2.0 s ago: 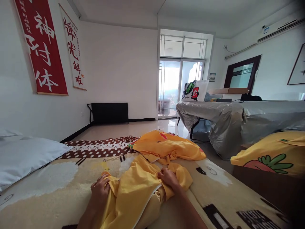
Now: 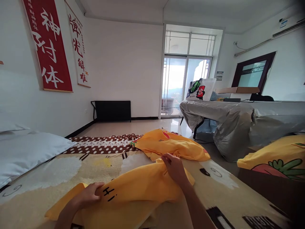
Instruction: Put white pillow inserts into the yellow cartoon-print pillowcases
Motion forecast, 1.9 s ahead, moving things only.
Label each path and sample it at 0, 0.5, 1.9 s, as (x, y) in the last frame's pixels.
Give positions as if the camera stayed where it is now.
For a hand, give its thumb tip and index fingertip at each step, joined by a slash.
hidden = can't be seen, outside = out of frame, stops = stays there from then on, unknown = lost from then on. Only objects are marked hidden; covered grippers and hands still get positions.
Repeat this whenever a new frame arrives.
yellow cartoon-print pillowcase: (134, 192) (132, 186) (135, 193)
left hand: (105, 194)/(107, 195) (90, 167)/(93, 165) (84, 187)/(84, 189)
right hand: (162, 158)/(161, 161) (180, 154)/(178, 155) (167, 160)/(165, 162)

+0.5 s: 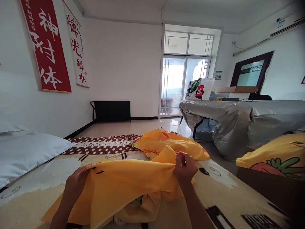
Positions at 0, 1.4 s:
yellow cartoon-print pillowcase: (131, 186) (134, 193)
left hand: (89, 168)/(92, 166) (83, 187)/(83, 190)
right hand: (178, 153)/(177, 155) (166, 160)/(164, 162)

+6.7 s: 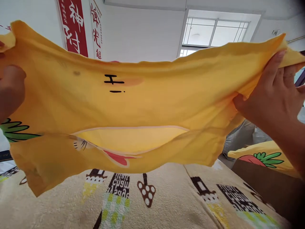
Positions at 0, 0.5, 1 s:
yellow cartoon-print pillowcase: (138, 118) (143, 132) (147, 146)

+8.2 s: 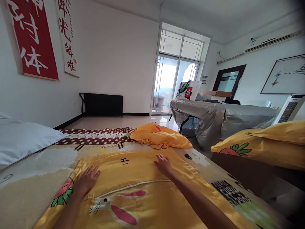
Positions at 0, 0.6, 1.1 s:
right hand: (156, 161)/(156, 157) (140, 162)/(140, 157) (173, 160)/(171, 155)

